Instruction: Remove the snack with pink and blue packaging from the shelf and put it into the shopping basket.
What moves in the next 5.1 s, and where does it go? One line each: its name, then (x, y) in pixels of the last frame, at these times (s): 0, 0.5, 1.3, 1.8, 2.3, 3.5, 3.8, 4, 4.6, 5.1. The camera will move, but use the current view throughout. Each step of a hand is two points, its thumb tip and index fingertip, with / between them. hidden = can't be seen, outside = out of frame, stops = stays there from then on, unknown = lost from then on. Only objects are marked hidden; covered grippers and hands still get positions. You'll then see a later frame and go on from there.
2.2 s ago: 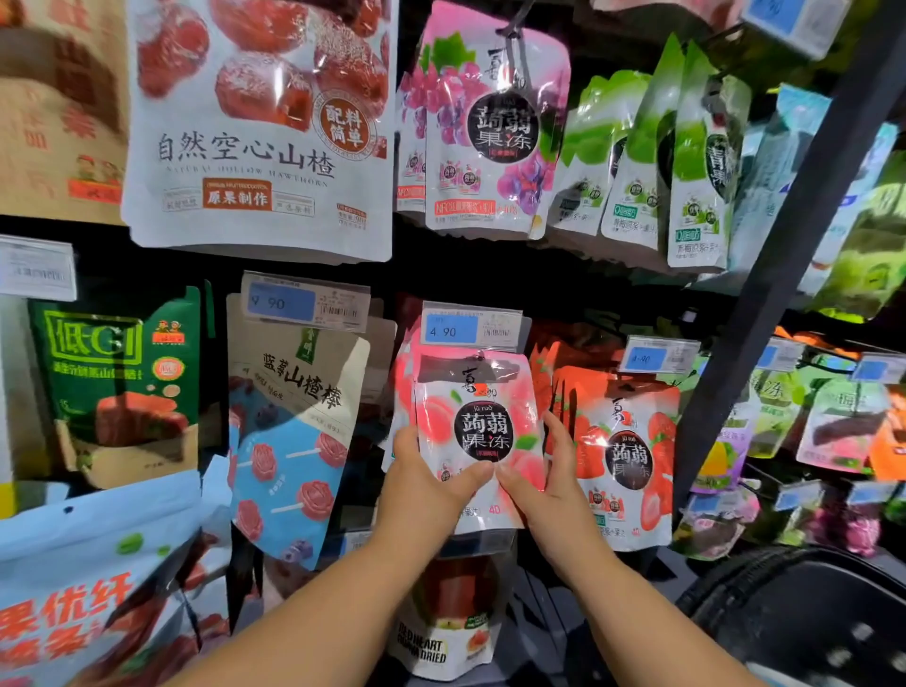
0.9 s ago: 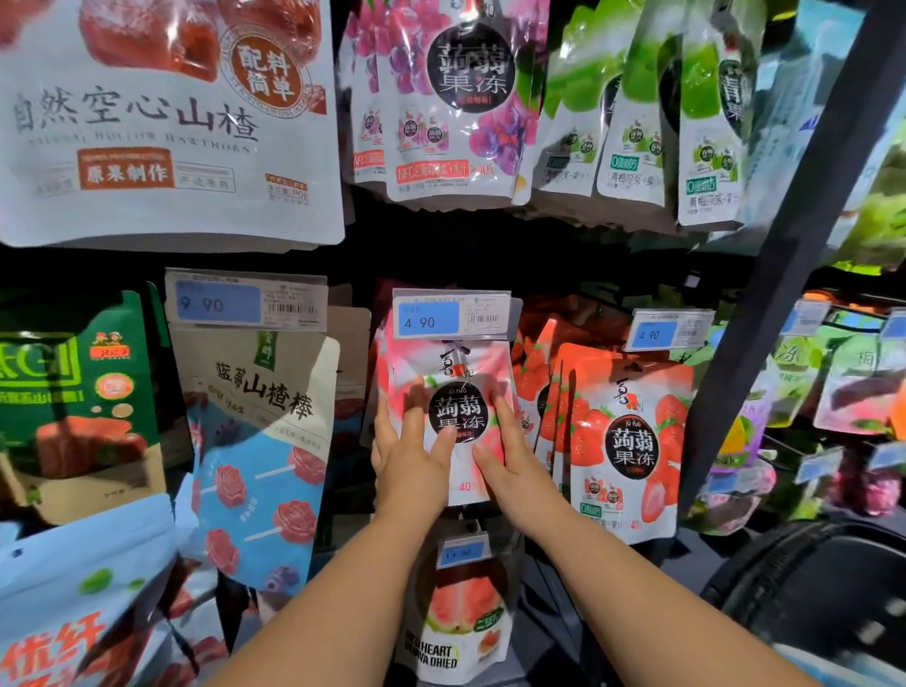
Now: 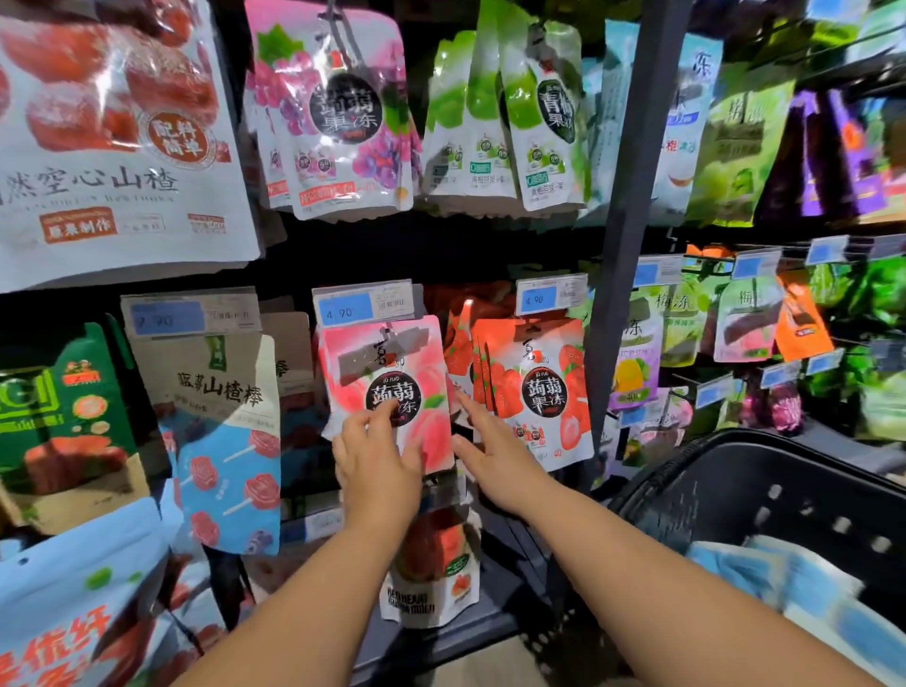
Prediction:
pink peach jelly pouch: (389, 397) (418, 407) stops
pink peach jelly pouch: hidden hidden outside outside (859, 685) (895, 623) (877, 582) (868, 577) (811, 553) (797, 539)
left hand: (414, 433)/(387, 398) (656, 510)/(645, 483) (813, 625)/(799, 610) (817, 630)/(799, 619) (814, 626)/(797, 619) (812, 621)/(796, 616) (858, 644)/(805, 602) (883, 651)/(848, 608) (812, 617)/(808, 593) (806, 602)/(795, 579)
right hand: (451, 433)/(451, 386) (702, 495)/(689, 453) outside outside outside outside (887, 587)/(866, 570) (900, 574)/(861, 549) (877, 566)/(855, 577) outside

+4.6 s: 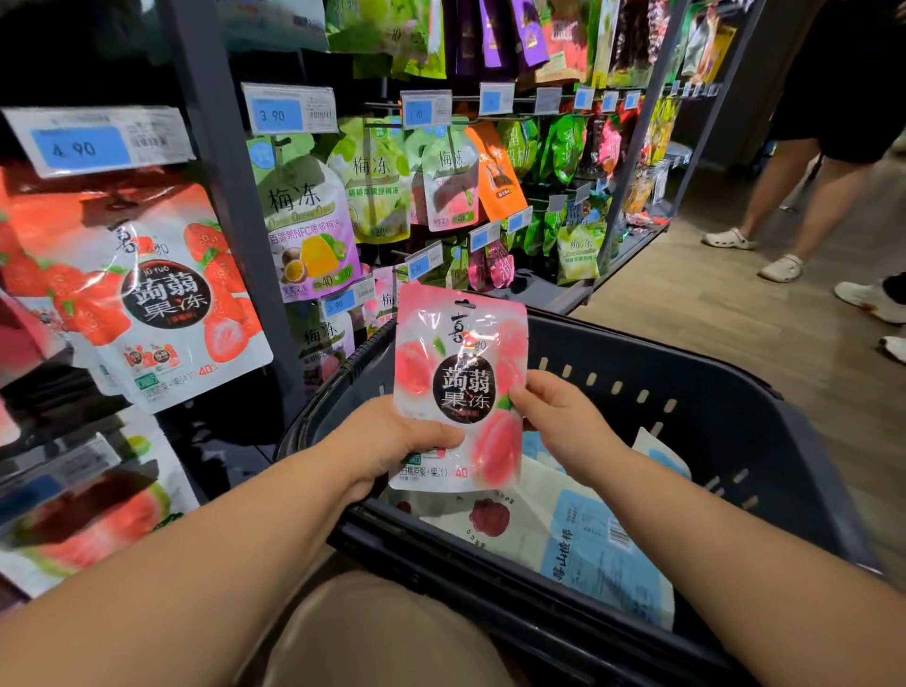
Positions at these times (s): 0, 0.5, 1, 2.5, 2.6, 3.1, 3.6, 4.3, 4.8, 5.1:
pink peach jelly pouch: (460, 390) (446, 382) (444, 380) (439, 375) (438, 374) (436, 376) (437, 375) (292, 315) (48, 359) outside
blue and cream hawthorn lollipop pouch: (555, 535) (555, 533) (562, 493) (565, 477) (567, 477) (581, 424) (560, 464) (479, 340) (173, 385) outside
left hand: (456, 446)/(457, 425) (453, 435)/(448, 417) (451, 432)/(446, 416) (447, 427)/(441, 411) (447, 427)/(440, 411) (449, 426)/(440, 411) (453, 427)/(443, 409) (327, 378)/(326, 359) (85, 426)/(112, 399) outside
right hand: (506, 383)/(494, 397) (535, 480)/(545, 458) (567, 428)/(576, 425) (524, 489)/(536, 457) (530, 475)/(539, 451) (592, 392)/(590, 384) (565, 405)/(563, 412) (546, 302)/(531, 301) (296, 311)/(277, 330) (159, 323)/(158, 292)

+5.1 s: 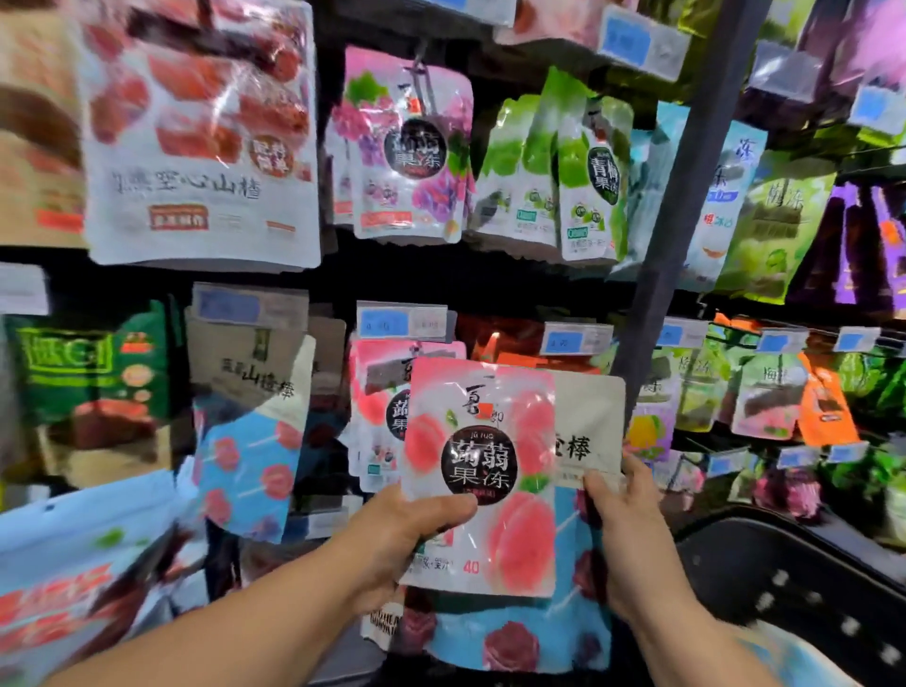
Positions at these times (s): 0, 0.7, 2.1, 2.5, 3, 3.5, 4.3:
pink peach jelly pouch: (480, 475) (306, 466) (419, 438) (417, 425) (413, 423) (405, 422) (405, 422)
blue and cream hawthorn lollipop pouch: (559, 531) (382, 522) (189, 536) (194, 537) (199, 536) (217, 521) (221, 491)
left hand: (490, 522)/(478, 493) (308, 526)/(306, 491) (129, 530)/(157, 501) (132, 530)/(158, 503) (143, 525)/(169, 500) (156, 520)/(179, 493) (157, 479)/(122, 453)
right hand: (589, 468)/(595, 448) (336, 463)/(367, 511) (447, 431)/(447, 448) (447, 419)/(448, 435) (442, 419)/(448, 438) (319, 485)/(343, 461) (276, 467)/(273, 459)

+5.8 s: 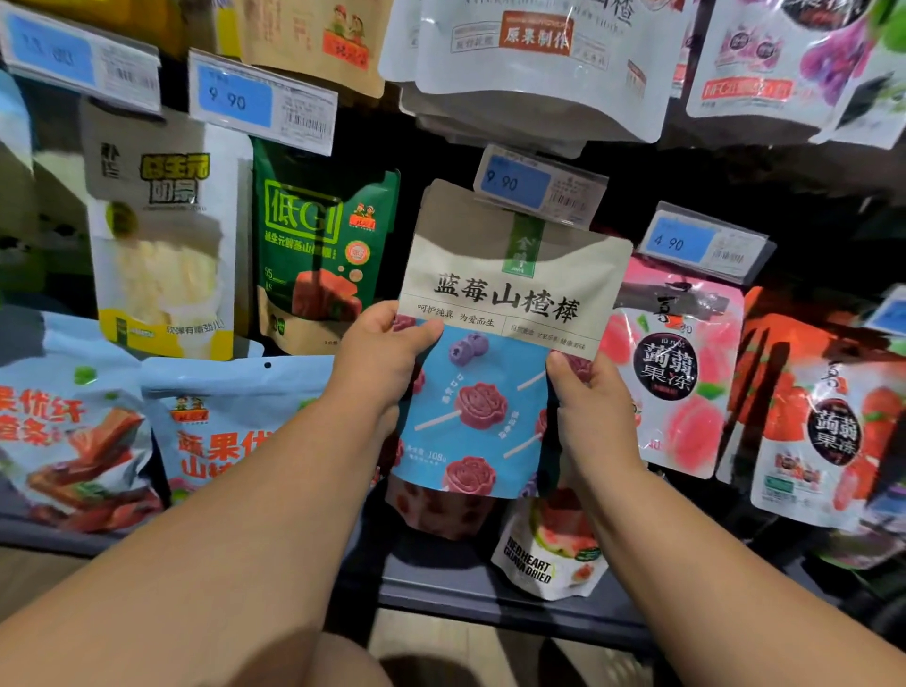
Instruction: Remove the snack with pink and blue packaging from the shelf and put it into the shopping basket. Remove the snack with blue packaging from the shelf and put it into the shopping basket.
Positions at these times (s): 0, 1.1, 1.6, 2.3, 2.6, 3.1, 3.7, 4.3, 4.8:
blue and cream hawthorn lollipop pouch: (495, 344) (488, 330) (481, 326) (483, 326) (464, 314) (464, 314) hidden hidden hidden
left hand: (441, 323)/(436, 313) (432, 294)/(428, 302) (429, 293)/(425, 305) (455, 306)/(414, 314) (563, 343)/(538, 346) outside outside outside outside
right hand: (549, 353)/(547, 348) (542, 329)/(539, 331) (533, 327)/(532, 336) (546, 327)/(587, 297) (649, 357)/(636, 334) outside outside outside outside

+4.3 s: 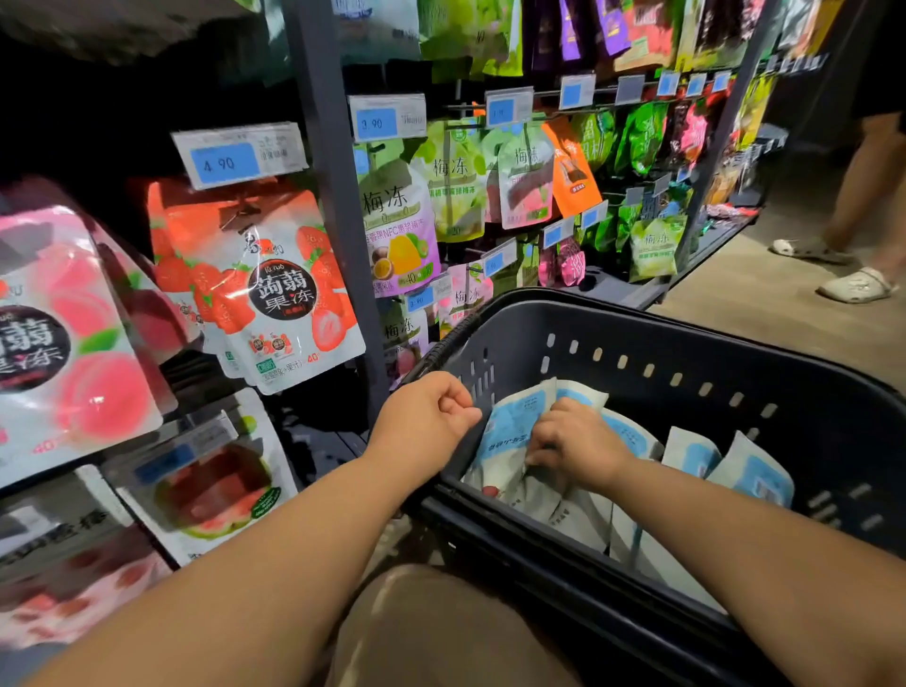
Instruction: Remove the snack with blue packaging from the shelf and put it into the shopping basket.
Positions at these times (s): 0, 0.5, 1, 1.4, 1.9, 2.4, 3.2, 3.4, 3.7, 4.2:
blue and cream hawthorn lollipop pouch: (510, 450) (558, 380) (579, 352) (532, 343) (448, 313) (401, 322) (362, 308) (344, 312) (347, 322) (339, 327)
blue and cream hawthorn lollipop pouch: hidden (539, 477) (539, 477) (539, 477) (539, 477) (546, 449) (563, 368) (591, 374) (559, 419) (507, 437)
left hand: (473, 409)/(470, 409) (469, 400)/(469, 407) (504, 415)/(466, 378) (517, 420)/(509, 380) (455, 375)/(444, 344) (415, 371)/(409, 345) (378, 371)/(372, 339) (365, 376)/(354, 330) (364, 384)/(355, 345) (351, 389)/(344, 354)
right hand: (524, 459)/(533, 457) (625, 329)/(628, 344) (646, 302)/(640, 319) (607, 296)/(593, 305) (579, 351)/(569, 369) (568, 496)/(543, 464) (594, 370)/(608, 384) (630, 330)/(632, 346) (601, 372)/(606, 391) (543, 421)/(544, 414)

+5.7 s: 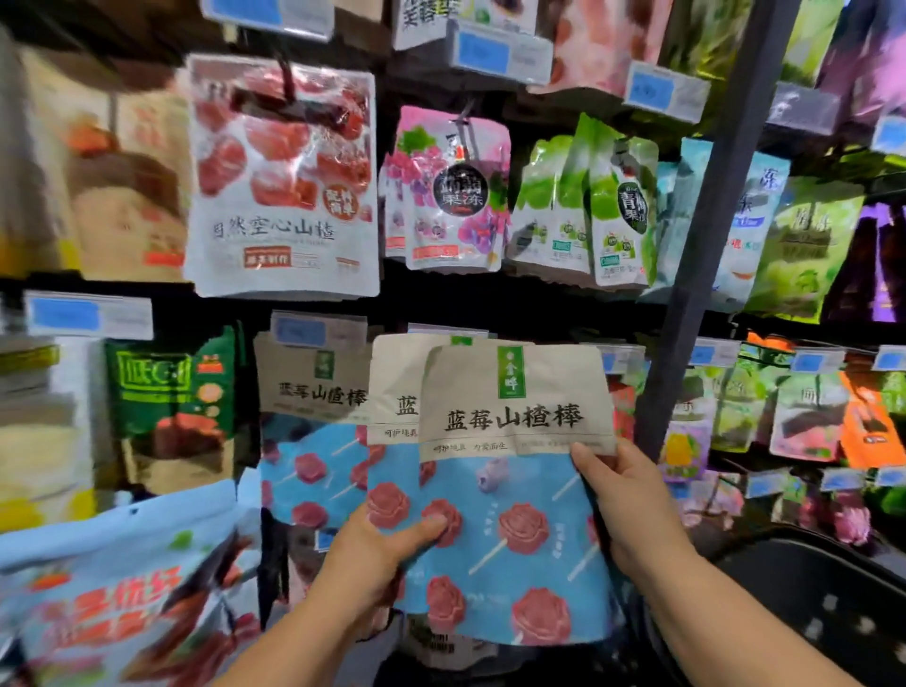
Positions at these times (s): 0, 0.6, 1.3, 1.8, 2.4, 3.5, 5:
blue and cream hawthorn lollipop pouch: (401, 460) (232, 471) (148, 515) (123, 514) (101, 514) (109, 510) (283, 497)
blue and cream hawthorn lollipop pouch: (512, 493) (355, 489) (293, 511) (317, 479) (315, 463) (321, 450) (282, 351)
left hand: (455, 531)/(436, 491) (283, 516)/(279, 487) (223, 546)/(210, 518) (146, 546)/(141, 519) (125, 550)/(113, 522) (132, 549)/(119, 518) (244, 548)/(261, 519)
right hand: (569, 446)/(567, 444) (391, 524)/(410, 446) (347, 503)/(343, 490) (365, 464)/(364, 464) (362, 461)/(357, 455) (356, 443)/(356, 445) (329, 482)/(325, 468)

